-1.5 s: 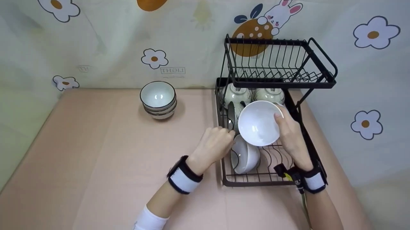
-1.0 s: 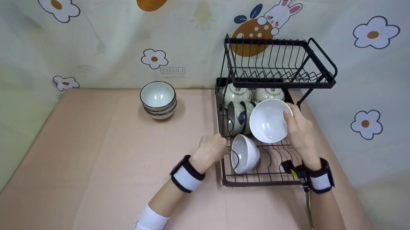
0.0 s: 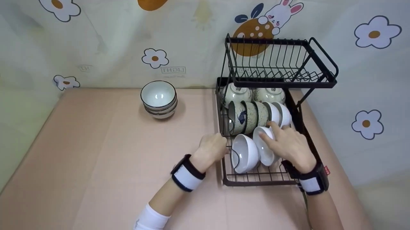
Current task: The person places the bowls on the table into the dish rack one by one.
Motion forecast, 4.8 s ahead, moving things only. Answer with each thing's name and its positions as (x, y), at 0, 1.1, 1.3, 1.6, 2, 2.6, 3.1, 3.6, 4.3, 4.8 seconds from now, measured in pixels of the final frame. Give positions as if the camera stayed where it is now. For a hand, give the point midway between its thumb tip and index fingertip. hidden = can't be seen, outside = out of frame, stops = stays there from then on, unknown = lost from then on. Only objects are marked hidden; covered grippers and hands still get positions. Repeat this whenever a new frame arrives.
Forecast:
plain white bowl: (266, 146) (260, 155) stops
pale blue bowl with dark rim: (158, 95) (158, 95) (158, 95) (158, 95) (158, 95) (158, 95) (158, 94) (158, 94) (158, 93) (176, 89)
left hand: (223, 152) (223, 152) (223, 153) (223, 153) (219, 144) (185, 109) (167, 105) (166, 110) (162, 107) (176, 106)
right hand: (261, 129) (250, 137) (251, 135) (254, 136) (259, 136) (260, 135) (260, 134) (259, 133) (260, 132) (265, 124)

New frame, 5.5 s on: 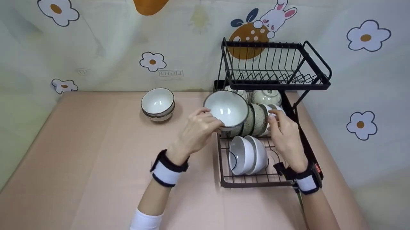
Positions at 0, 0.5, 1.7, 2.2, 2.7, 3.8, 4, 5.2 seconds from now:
pale blue bowl with dark rim: (226, 110) (247, 120) (270, 119) (280, 124) (275, 139) (267, 156) (268, 156) (270, 158)
left hand: (219, 128) (238, 139) (222, 128) (218, 143) (216, 143) (217, 142) (218, 143) (168, 112)
right hand: (267, 115) (264, 115) (284, 111) (287, 111) (272, 124) (256, 138) (257, 139) (263, 131)

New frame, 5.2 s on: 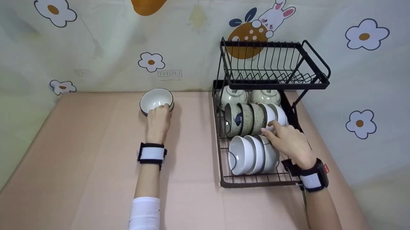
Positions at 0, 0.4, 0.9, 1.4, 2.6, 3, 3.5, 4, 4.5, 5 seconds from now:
white bowl with colorful floral pattern: (156, 101) (157, 101) (165, 94) (194, 100) (255, 127) (256, 127) (277, 126) (291, 127) (284, 140) (278, 148)
left hand: (167, 113) (166, 113) (169, 110) (196, 120) (246, 149) (251, 150) (246, 138) (218, 151) stops
right hand: (262, 131) (262, 131) (262, 130) (262, 126) (265, 118) (265, 119) (288, 113) (299, 113) (282, 123) (266, 131)

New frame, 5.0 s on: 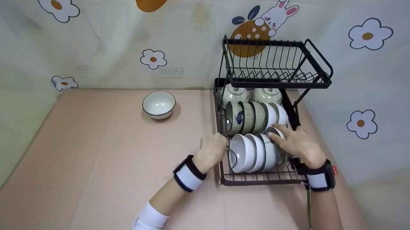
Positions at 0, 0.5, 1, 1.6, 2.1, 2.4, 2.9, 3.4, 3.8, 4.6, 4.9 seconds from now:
white bowl with colorful floral pattern: (279, 147) (280, 154) stops
cream bowl with dark rim: (159, 105) (159, 105) (159, 105) (159, 105) (159, 105) (159, 105) (159, 104) (158, 104) (163, 100) (214, 106) (237, 117)
left hand: (221, 150) (221, 151) (221, 151) (213, 140) (186, 111) (169, 111) (166, 115) (162, 115) (163, 112) (204, 123) (224, 135)
right hand: (267, 130) (263, 134) (264, 134) (270, 131) (273, 128) (273, 126) (272, 127) (272, 127) (272, 127) (271, 118) (267, 117)

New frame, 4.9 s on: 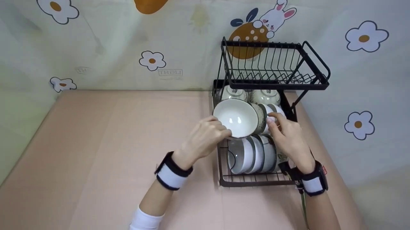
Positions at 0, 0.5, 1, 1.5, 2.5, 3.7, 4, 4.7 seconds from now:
cream bowl with dark rim: (236, 118) (249, 124) (253, 125) (255, 126) (271, 120) (300, 118) (303, 122) (293, 143)
left hand: (223, 137) (234, 144) (239, 145) (245, 147) (220, 138) (217, 148) stops
right hand: (266, 119) (262, 123) (264, 121) (267, 118) (285, 111) (315, 108) (314, 111) (286, 127)

